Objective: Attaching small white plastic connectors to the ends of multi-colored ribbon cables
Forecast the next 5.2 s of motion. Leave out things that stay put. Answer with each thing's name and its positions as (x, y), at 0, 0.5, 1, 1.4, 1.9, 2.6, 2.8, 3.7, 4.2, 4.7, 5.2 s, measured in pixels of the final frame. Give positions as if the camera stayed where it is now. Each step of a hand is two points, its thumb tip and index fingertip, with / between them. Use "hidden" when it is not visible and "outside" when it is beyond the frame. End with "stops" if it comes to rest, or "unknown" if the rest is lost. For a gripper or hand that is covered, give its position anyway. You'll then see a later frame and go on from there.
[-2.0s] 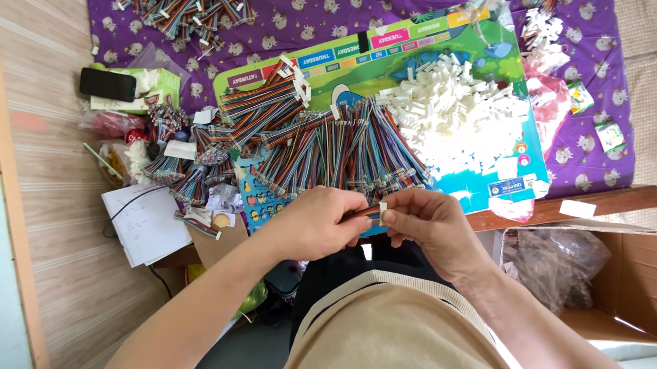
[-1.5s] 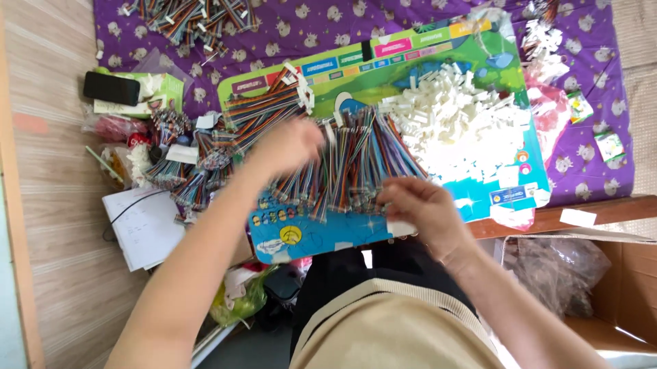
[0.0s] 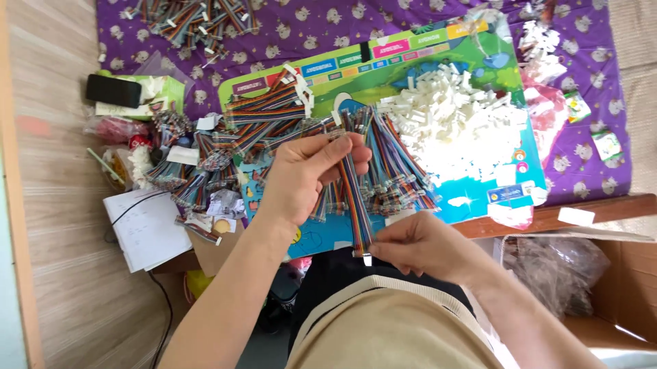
multi-colored ribbon cable: (352, 195) (350, 234) (351, 236) (345, 242) (341, 242) (328, 242) (328, 242) (326, 250) (332, 238) (358, 214) (270, 94)
small white plastic connector: hidden hidden hidden (394, 204) (389, 217) (393, 225) (392, 224) (387, 225) (384, 226) (387, 209) (304, 93)
left hand: (350, 140)/(362, 142) (399, 204)/(401, 210) (390, 203)/(393, 209) (389, 222)/(394, 221) (395, 240)/(395, 244) (384, 236)/(385, 242) (383, 235)/(386, 240) (384, 233)/(384, 243) (375, 232)/(376, 248) (380, 215)/(364, 228) (303, 109)/(307, 102)
right hand: (379, 253)/(369, 253) (393, 173)/(388, 197) (405, 178)/(381, 180) (395, 212)/(388, 174) (399, 228)/(388, 213) (407, 226)/(394, 216) (406, 226)/(393, 217) (390, 230)/(386, 221) (385, 231)/(380, 224) (388, 214)/(386, 207) (442, 129)/(438, 124)

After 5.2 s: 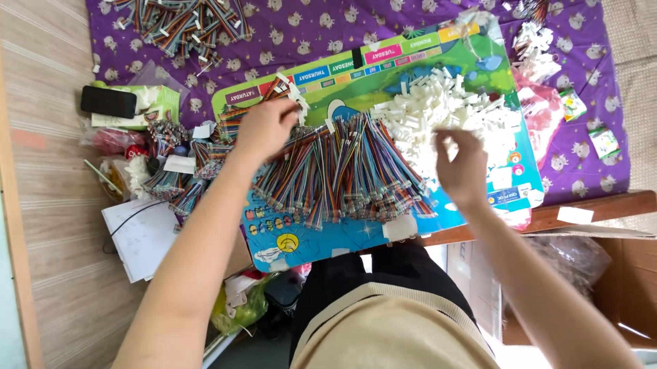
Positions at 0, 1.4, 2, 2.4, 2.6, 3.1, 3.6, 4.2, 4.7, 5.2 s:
multi-colored ribbon cable: hidden hidden (417, 160) (403, 153) (423, 144) (379, 185) (364, 249) (347, 252) (344, 235) (337, 251)
handful of white plastic connectors: hidden (475, 131) (464, 201) (452, 224) (448, 234) hidden hidden (422, 230) (418, 218) (410, 216)
left hand: (298, 120)/(302, 113) (419, 196)/(417, 190) (441, 195)/(445, 182) (418, 184)/(419, 196) (438, 198)/(443, 194) (384, 154)/(396, 156) (405, 213)/(399, 226) (391, 221)/(389, 226) (381, 213)/(384, 213) (378, 225)/(382, 223)
right hand: (437, 138)/(433, 132) (484, 102)/(472, 107) (443, 179)/(437, 190) (434, 192)/(431, 222) (418, 209)/(417, 222) (394, 242)/(407, 260) (387, 190)/(382, 196) (389, 190)/(382, 203) (408, 171)/(377, 185) (401, 204)/(372, 180)

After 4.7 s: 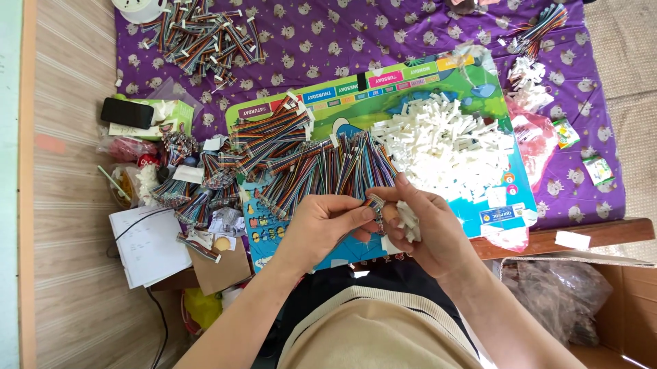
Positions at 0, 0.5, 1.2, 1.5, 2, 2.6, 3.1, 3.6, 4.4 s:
multi-colored ribbon cable: (339, 234) (332, 247) (316, 253) (318, 252) (316, 252) (319, 249) (323, 246) (348, 223) hidden
handful of white plastic connectors: (409, 220) (401, 219) (414, 228) (417, 231) (417, 229) (414, 225) (411, 227) (412, 222) hidden
small white plastic connector: hidden hidden (382, 232) (384, 234) (382, 236) (380, 232) (377, 229) (379, 219) hidden
left hand: (374, 213)/(377, 214) (370, 224)/(375, 223) (370, 250)/(371, 250) (371, 248)/(371, 250) (370, 249)/(372, 250) (370, 246)/(372, 247) (363, 242)/(366, 258) (366, 223)/(358, 240) (354, 170)/(359, 156)
right hand: (399, 176)/(371, 189) (393, 207)/(367, 186) (391, 235)/(383, 228) (391, 235)/(383, 228) (389, 241)/(382, 233) (384, 238)/(383, 231) (378, 235)/(376, 227) (382, 227)/(380, 218) (415, 210)/(417, 204)

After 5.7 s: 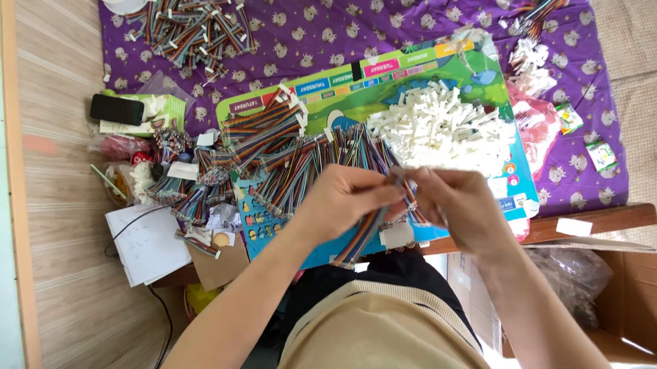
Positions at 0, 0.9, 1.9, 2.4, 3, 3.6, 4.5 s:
multi-colored ribbon cable: (366, 228) (362, 245) (355, 240) (352, 239) (351, 240) (346, 233) (344, 239)
handful of white plastic connectors: hidden (427, 224) (424, 228) (423, 230) (424, 227) (417, 219) (414, 215)
left hand: (402, 193)/(404, 203) (389, 214)/(396, 212) (388, 213)/(395, 214) (387, 214)/(392, 215) (388, 211)/(392, 209) (379, 208)/(383, 207) (379, 228)/(384, 233)
right hand: (414, 170)/(398, 186) (398, 179)/(388, 201) (396, 187)/(393, 205) (395, 184)/(395, 211) (407, 182)/(391, 199) (424, 192)/(373, 178) (383, 207)/(375, 194)

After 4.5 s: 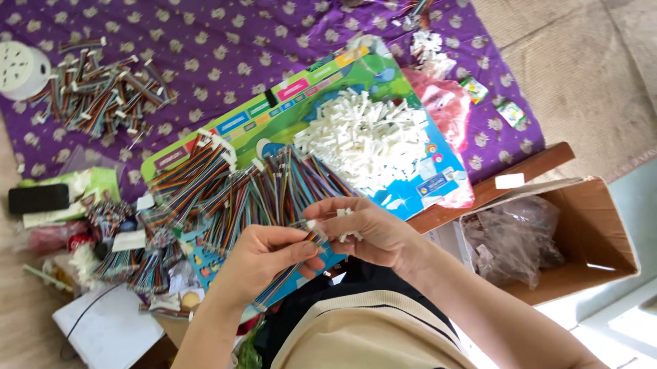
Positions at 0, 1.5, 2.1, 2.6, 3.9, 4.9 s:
multi-colored ribbon cable: (287, 269) (264, 278) (271, 270) (268, 277) (278, 265) (282, 260)
handful of white plastic connectors: (347, 224) (363, 231) (357, 228) (367, 232) (357, 235) (354, 238)
small white plastic connector: (313, 227) (324, 239) (319, 239) (327, 238) (324, 238) (320, 237)
left hand: (316, 248)/(324, 250) (316, 259)/(315, 261) (314, 258)/(310, 269) (319, 260)/(319, 262) (309, 245)/(312, 268) (319, 259)/(310, 264)
right hand: (316, 226)/(306, 216) (331, 245)/(324, 233) (321, 244)/(321, 241) (332, 244)/(327, 237) (325, 242)/(322, 238) (322, 241)/(319, 235)

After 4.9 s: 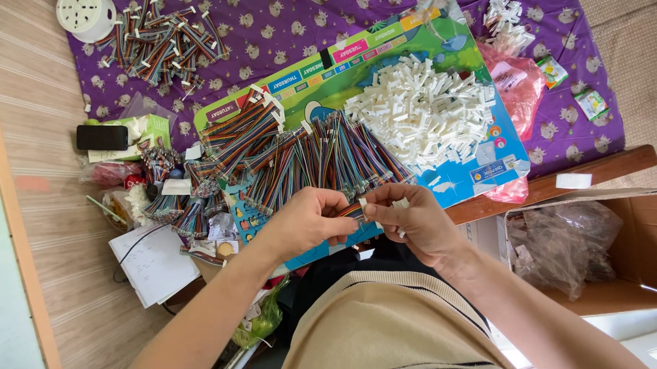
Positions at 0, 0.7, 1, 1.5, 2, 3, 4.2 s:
multi-colored ribbon cable: (323, 224) (304, 219) (329, 216) (310, 221) hidden hidden hidden
multi-colored ribbon cable: hidden hidden hidden hidden (384, 156) (373, 165) (353, 183)
left hand: (361, 229)/(352, 232) (361, 213)/(350, 221) (356, 217)/(347, 201) (344, 219)/(340, 227) (337, 156)/(335, 154) (380, 200)/(395, 203) (349, 155)/(358, 159)
right hand: (366, 211)/(362, 205) (365, 207)/(362, 203) (368, 210)/(366, 204) (364, 216)/(363, 214) (402, 162)/(404, 169) (382, 199)/(392, 218) (381, 206)/(377, 215)

